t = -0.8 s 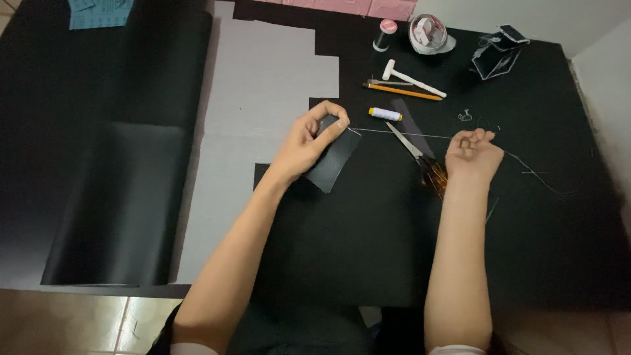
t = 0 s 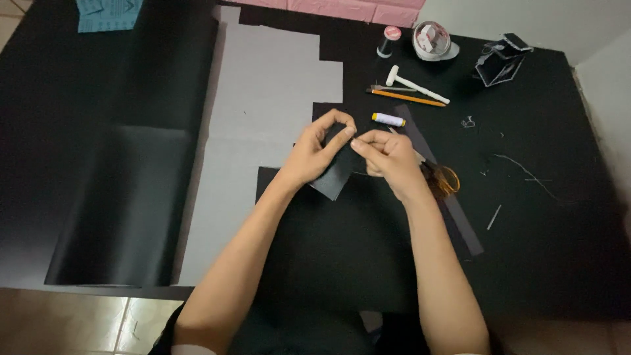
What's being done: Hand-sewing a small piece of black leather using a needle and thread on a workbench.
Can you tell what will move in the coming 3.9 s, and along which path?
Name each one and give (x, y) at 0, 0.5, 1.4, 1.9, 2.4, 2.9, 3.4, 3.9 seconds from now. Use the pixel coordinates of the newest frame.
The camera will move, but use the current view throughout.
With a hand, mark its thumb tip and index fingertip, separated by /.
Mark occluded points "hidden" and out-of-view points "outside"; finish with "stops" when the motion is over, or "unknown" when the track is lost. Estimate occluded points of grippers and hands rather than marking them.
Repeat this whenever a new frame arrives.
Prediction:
small black leather piece: (336, 171) (344, 154) (333, 163) (323, 150) (335, 156) (337, 166) (335, 191) (334, 198)
needle with white thread: (358, 145) (360, 140) (366, 139) (413, 121) (438, 129) (448, 140) (445, 158) (447, 161)
left hand: (352, 127)/(357, 126) (351, 131)/(351, 128) (349, 133)/(351, 130) (331, 124)/(332, 119) (346, 132)/(347, 122) (354, 149)/(360, 134) (358, 184)/(363, 182) (356, 196)/(360, 196)
right hand: (355, 145)/(353, 147) (358, 136)/(356, 140) (369, 135)/(368, 140) (456, 120)/(453, 126) (510, 123)/(499, 136) (525, 130)/(518, 130) (529, 136)/(526, 132) (531, 131)/(523, 130)

